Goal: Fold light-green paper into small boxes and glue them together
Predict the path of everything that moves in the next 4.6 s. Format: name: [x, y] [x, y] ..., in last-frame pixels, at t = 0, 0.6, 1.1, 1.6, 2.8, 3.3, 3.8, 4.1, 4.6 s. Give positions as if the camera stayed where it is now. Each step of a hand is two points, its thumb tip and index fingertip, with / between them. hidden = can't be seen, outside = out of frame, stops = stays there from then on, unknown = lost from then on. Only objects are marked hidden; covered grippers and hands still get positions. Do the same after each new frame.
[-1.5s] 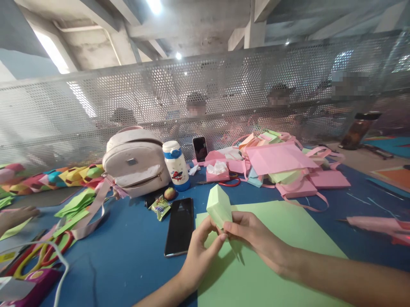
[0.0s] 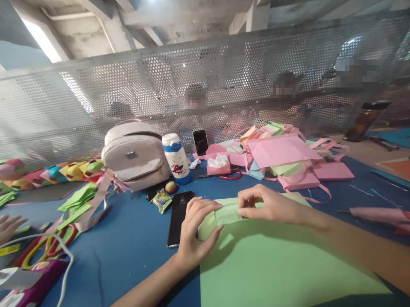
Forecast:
right hand: [236, 213]/[244, 219] [236, 215]/[244, 220] [235, 216]/[243, 220] [234, 217]/[243, 223] [236, 212]/[238, 214] [237, 210]/[240, 217] [235, 216]/[235, 216] [233, 216]/[231, 216] [228, 216]/[234, 221]

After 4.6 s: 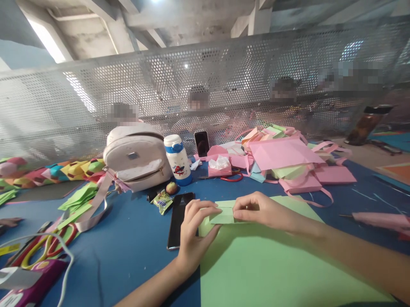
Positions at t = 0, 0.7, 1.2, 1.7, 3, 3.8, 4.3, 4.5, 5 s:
folded light-green paper piece: [225, 215] [225, 222] [224, 223] [232, 215] [228, 220] [227, 220] [226, 216] [237, 226] [265, 260]
left hand: [220, 220]/[221, 212] [219, 223]/[223, 219] [218, 223]/[224, 219] [225, 232]/[222, 239] [226, 230]/[224, 246] [226, 230]/[223, 248] [222, 217]/[229, 220] [226, 222]/[227, 234] [250, 237]/[232, 246]
right hand: [230, 219]/[236, 224] [227, 229]/[239, 231] [227, 230]/[239, 232] [229, 205]/[237, 211] [225, 217]/[228, 230] [225, 218]/[229, 232] [237, 190]/[234, 195] [238, 195]/[230, 181] [263, 233]/[250, 210]

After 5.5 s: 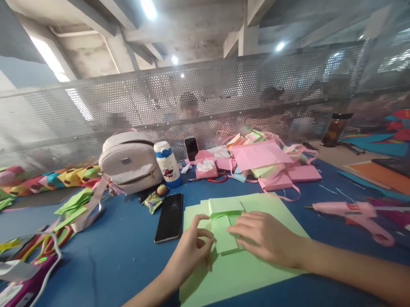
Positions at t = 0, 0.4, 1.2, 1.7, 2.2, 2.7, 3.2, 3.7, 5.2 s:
folded light-green paper piece: [227, 230] [229, 224] [230, 224] [229, 222] [230, 224] [231, 223] [230, 224] [228, 217] [222, 237]
left hand: [214, 236]/[212, 224] [214, 247]/[224, 230] [223, 243]/[224, 232] unknown
right hand: [238, 239]/[229, 234] [239, 242]/[237, 244] [242, 232]/[234, 239] [241, 232]/[238, 244] [241, 222]/[229, 215] [236, 221]/[234, 221] [236, 226]/[228, 221] [240, 215]/[235, 218] [216, 207]/[220, 214]

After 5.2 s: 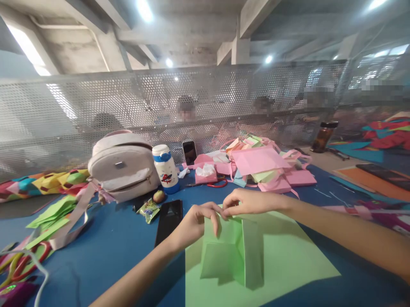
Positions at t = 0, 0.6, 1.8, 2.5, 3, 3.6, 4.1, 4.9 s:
folded light-green paper piece: [232, 247] [234, 246] [242, 245] [241, 242] [243, 244] [244, 253] [251, 256] [239, 247]
left hand: [225, 227]/[219, 238] [216, 205]/[219, 206] [229, 233]/[237, 227] [229, 232]/[236, 227] [228, 233]/[237, 225] [227, 233]/[236, 229] [218, 245]/[215, 242] [220, 229]/[226, 226]
right hand: [223, 215]/[226, 222] [235, 223]/[239, 217] [239, 220]/[236, 225] [241, 219]/[237, 225] [238, 220]/[237, 227] [253, 231]/[253, 234] [240, 228]/[243, 227] [238, 225]/[229, 224]

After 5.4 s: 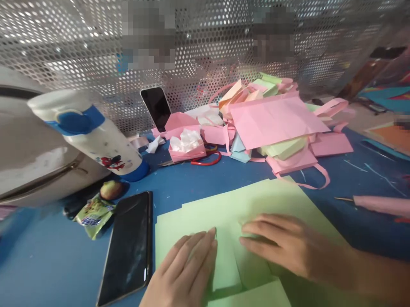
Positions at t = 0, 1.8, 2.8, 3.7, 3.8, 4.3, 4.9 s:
folded light-green paper piece: [238, 278] [248, 281] [251, 291] [220, 306] [222, 302] outside outside
left hand: [204, 274]/[221, 246] [207, 281]/[220, 253] [211, 271]/[223, 252] [202, 254]/[202, 259] [201, 255]/[203, 259] [204, 264]/[205, 266] [212, 259]/[185, 286]
right hand: [260, 242]/[245, 244] [264, 250]/[246, 249] [260, 256]/[244, 252] [208, 243]/[209, 247] [207, 245]/[209, 249] [200, 272]/[213, 256] [202, 268]/[211, 256]

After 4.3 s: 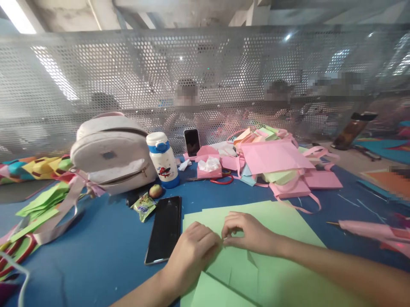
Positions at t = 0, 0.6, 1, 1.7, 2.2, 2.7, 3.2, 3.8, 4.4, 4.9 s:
folded light-green paper piece: [231, 280] [234, 279] [247, 279] [247, 282] [247, 283] [247, 285] [247, 287] [244, 285] [240, 279] [234, 254]
left hand: [220, 241]/[220, 247] [227, 235]/[207, 254] [228, 243]/[219, 256] [229, 246]/[218, 256] [230, 248]/[220, 256] [230, 252]/[218, 258] [231, 253]/[217, 259] [227, 246]/[216, 257] [226, 244]/[214, 255] [217, 224]/[210, 234]
right hand: [218, 244]/[225, 243] [220, 240]/[225, 240] [221, 242]/[225, 241] [223, 239]/[225, 241] [224, 241]/[226, 242] [226, 242]/[226, 245] [222, 244]/[226, 247] [223, 237]/[229, 241] [224, 232]/[230, 235] [226, 213]/[227, 218]

